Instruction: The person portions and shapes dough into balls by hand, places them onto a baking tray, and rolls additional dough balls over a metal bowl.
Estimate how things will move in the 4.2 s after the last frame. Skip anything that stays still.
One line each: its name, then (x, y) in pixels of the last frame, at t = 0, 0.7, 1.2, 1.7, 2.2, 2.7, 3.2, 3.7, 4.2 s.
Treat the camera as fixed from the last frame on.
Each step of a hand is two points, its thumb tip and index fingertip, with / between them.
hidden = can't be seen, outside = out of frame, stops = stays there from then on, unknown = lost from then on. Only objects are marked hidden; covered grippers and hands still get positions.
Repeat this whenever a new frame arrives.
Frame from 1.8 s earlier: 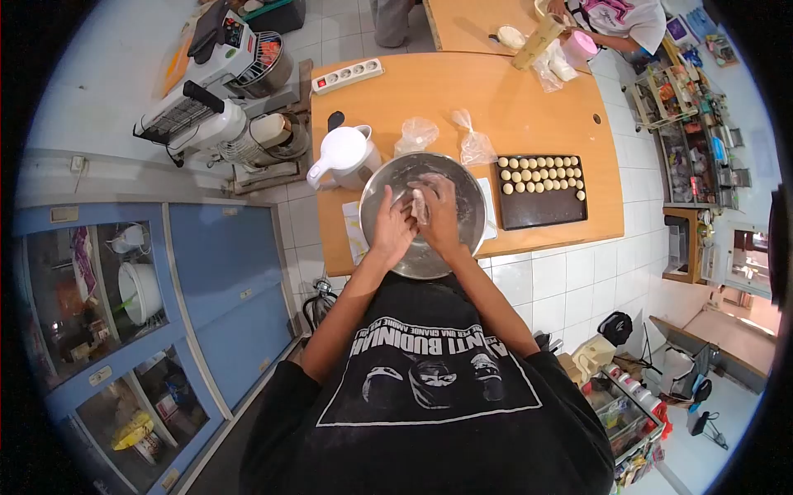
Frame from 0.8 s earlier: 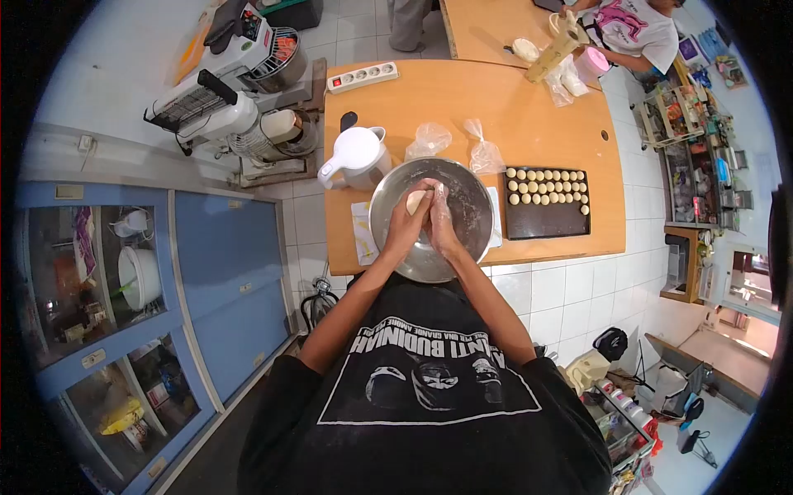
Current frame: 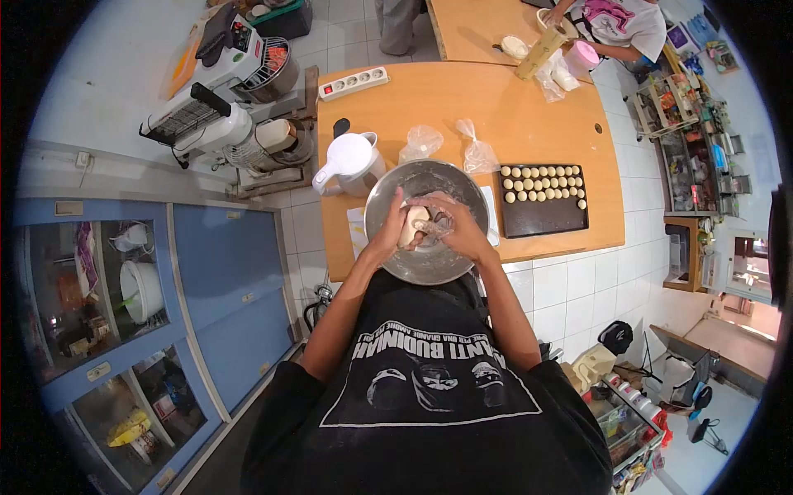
pale dough piece: (414, 224) (418, 225) (415, 221) (412, 216) (418, 223) (436, 209) (428, 226) stops
left hand: (398, 187)/(425, 217) (420, 211)/(412, 230) (408, 201)/(401, 201) (411, 219)/(411, 192) (419, 232)/(422, 218) (422, 218)/(424, 197) (421, 199)/(431, 193) (426, 238)/(421, 222) (421, 243)/(421, 227)
right hand: (424, 226)/(417, 203) (428, 232)/(416, 209) (416, 215)/(408, 212) (431, 210)/(426, 219) (428, 222)/(434, 223) (451, 206)/(435, 205) (428, 233)/(430, 208) (436, 233)/(436, 222) (439, 233)/(435, 222)

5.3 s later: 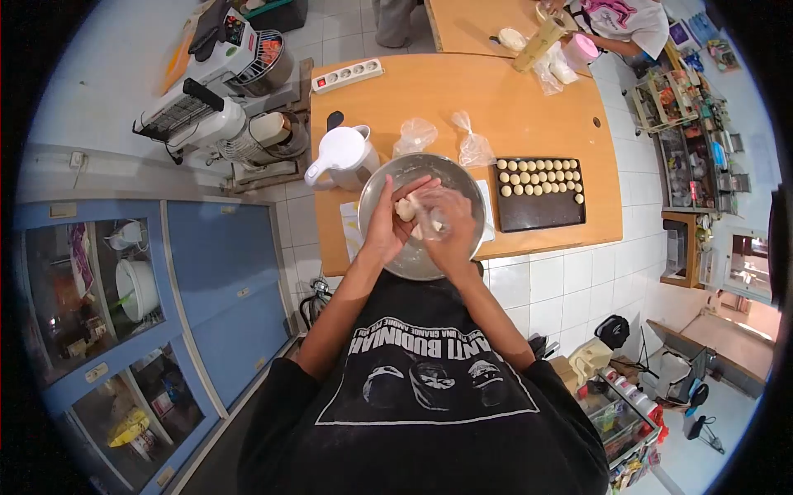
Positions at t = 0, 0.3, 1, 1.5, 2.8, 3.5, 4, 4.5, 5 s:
left hand: (386, 175)/(427, 178) (387, 175)/(416, 170) (424, 202)/(423, 172) (414, 176)/(415, 140) (390, 169)/(445, 148) (380, 157)/(433, 143) (385, 165)/(440, 165) (377, 161)/(418, 172) (379, 165)/(410, 170)
right hand: (419, 210)/(420, 195) (403, 236)/(400, 219) (378, 210)/(394, 147) (407, 205)/(422, 125) (400, 225)/(446, 161) (400, 201)/(397, 181) (399, 212)/(415, 172) (409, 218)/(402, 192) (404, 228)/(396, 209)

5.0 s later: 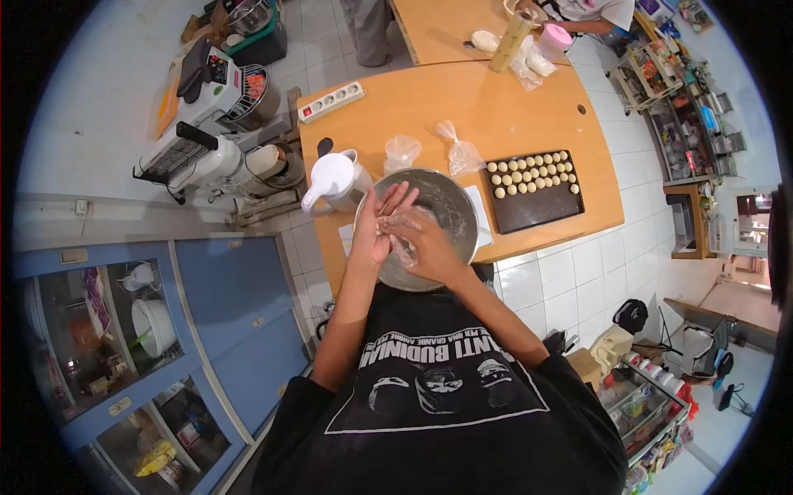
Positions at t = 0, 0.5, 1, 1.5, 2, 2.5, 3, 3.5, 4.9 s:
pale dough piece: (385, 225) (391, 215) (407, 227) (422, 238) (417, 220) (420, 220) (419, 219) (421, 229) (425, 224)
left hand: (366, 186)/(397, 187) (361, 189)/(392, 204) (370, 203)/(409, 198) (408, 220)/(423, 218) (413, 224)/(413, 219) (419, 232)/(416, 227) (417, 225)/(411, 217) (411, 230)/(412, 228) (419, 229)/(414, 225)
right hand: (396, 243)/(386, 227) (418, 211)/(412, 198) (410, 215)/(410, 207) (438, 205)/(424, 222) (436, 237)/(429, 211) (440, 235)/(425, 209) (434, 230)/(425, 202) (441, 238)/(424, 218) (439, 235)/(429, 212)

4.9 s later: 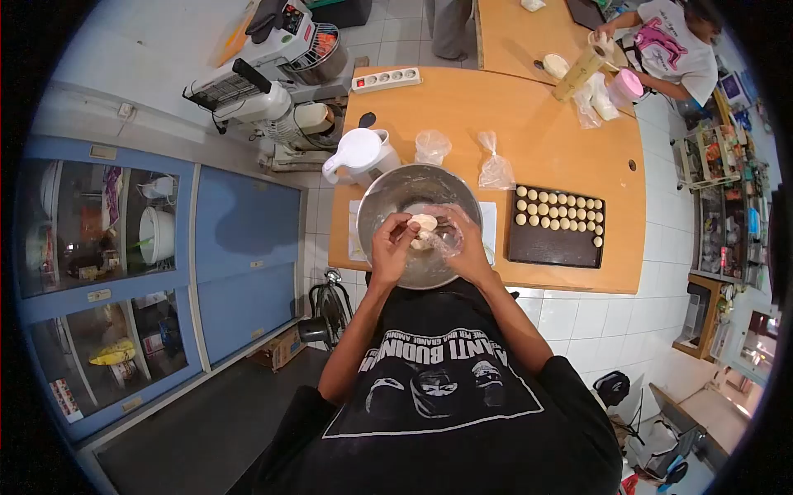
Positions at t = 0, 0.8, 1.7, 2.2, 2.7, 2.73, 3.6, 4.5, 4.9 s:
pale dough piece: (424, 223) (417, 222) (406, 219) (417, 218) (395, 239) (393, 244) (425, 249) hidden hidden
left hand: (417, 225)/(415, 220) (415, 229)/(416, 216) (405, 215)/(407, 212) (413, 223)/(418, 212) (371, 207)/(407, 187) (370, 204)/(408, 184) (401, 195)/(446, 182) (358, 179)/(405, 140) (378, 198)/(403, 161)
right hand: (434, 238)/(430, 212) (430, 238)/(424, 221) (419, 237)/(417, 219) (434, 230)/(430, 211) (406, 246)/(409, 226) (406, 247)/(409, 226) (404, 203)/(413, 162) (384, 196)/(409, 141) (395, 188)/(416, 122)

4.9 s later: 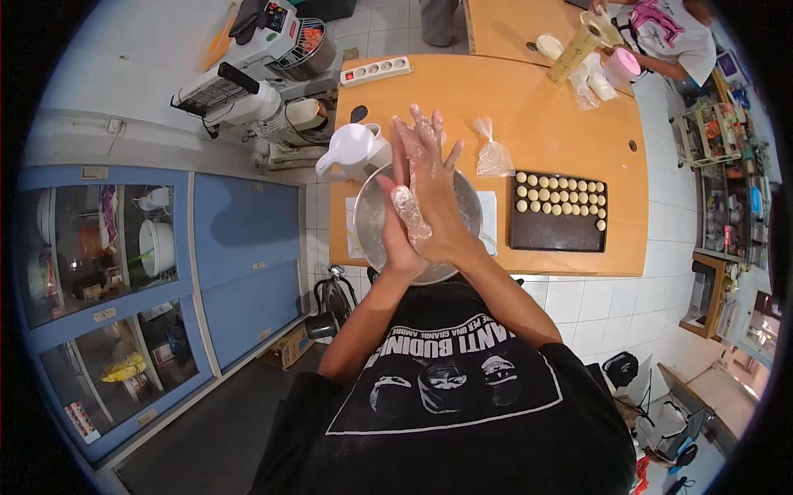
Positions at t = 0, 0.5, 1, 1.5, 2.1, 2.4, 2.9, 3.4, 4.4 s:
pale dough piece: hidden hidden hidden (390, 214) (407, 223) (413, 223) (398, 238) (403, 242) (396, 238)
left hand: (369, 201)/(395, 159) (404, 192)/(431, 167) (413, 197)/(434, 172) (359, 167)/(404, 137) (376, 179)/(421, 157) (373, 180)/(422, 160) (373, 185)/(417, 159) (359, 197)/(425, 156) (351, 182)/(421, 149)
right hand: (385, 192)/(404, 118) (379, 210)/(392, 131) (372, 221)/(381, 145) (423, 223)/(417, 191) (423, 241)/(415, 216) (429, 234)/(422, 213) (415, 236)/(430, 188) (400, 248)/(442, 186) (401, 232)/(421, 187)

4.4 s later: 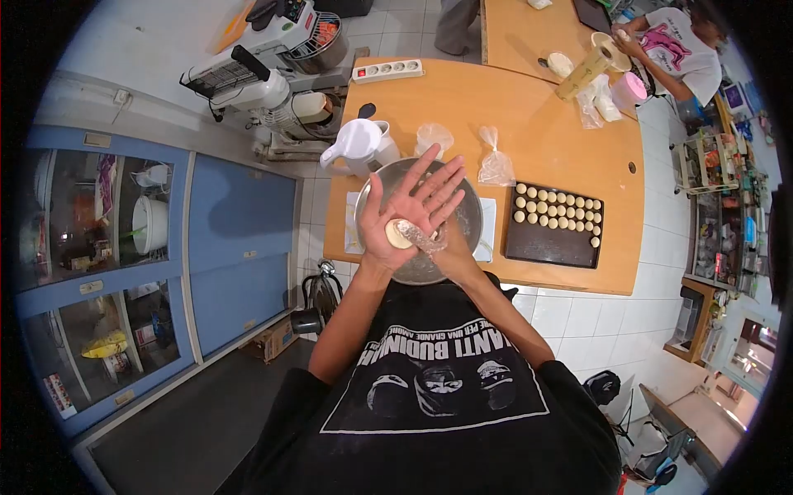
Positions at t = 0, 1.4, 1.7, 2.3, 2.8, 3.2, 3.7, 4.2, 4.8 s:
pale dough piece: (400, 233) (412, 224) (413, 216) (422, 218) (414, 214) (410, 229) (410, 229) (400, 213) (411, 232)
left hand: (364, 170)/(435, 146) (378, 162)/(441, 148) (379, 159)/(438, 146) (387, 166)/(454, 150) (376, 157)/(439, 140) unknown
right hand: (405, 227)/(428, 186) (407, 220)/(435, 183) (416, 201)/(447, 171) (411, 226)/(458, 176) (414, 222)/(462, 169) (429, 239)/(422, 212) (421, 227)/(421, 214) (408, 243)/(409, 217) (432, 238)/(417, 216)

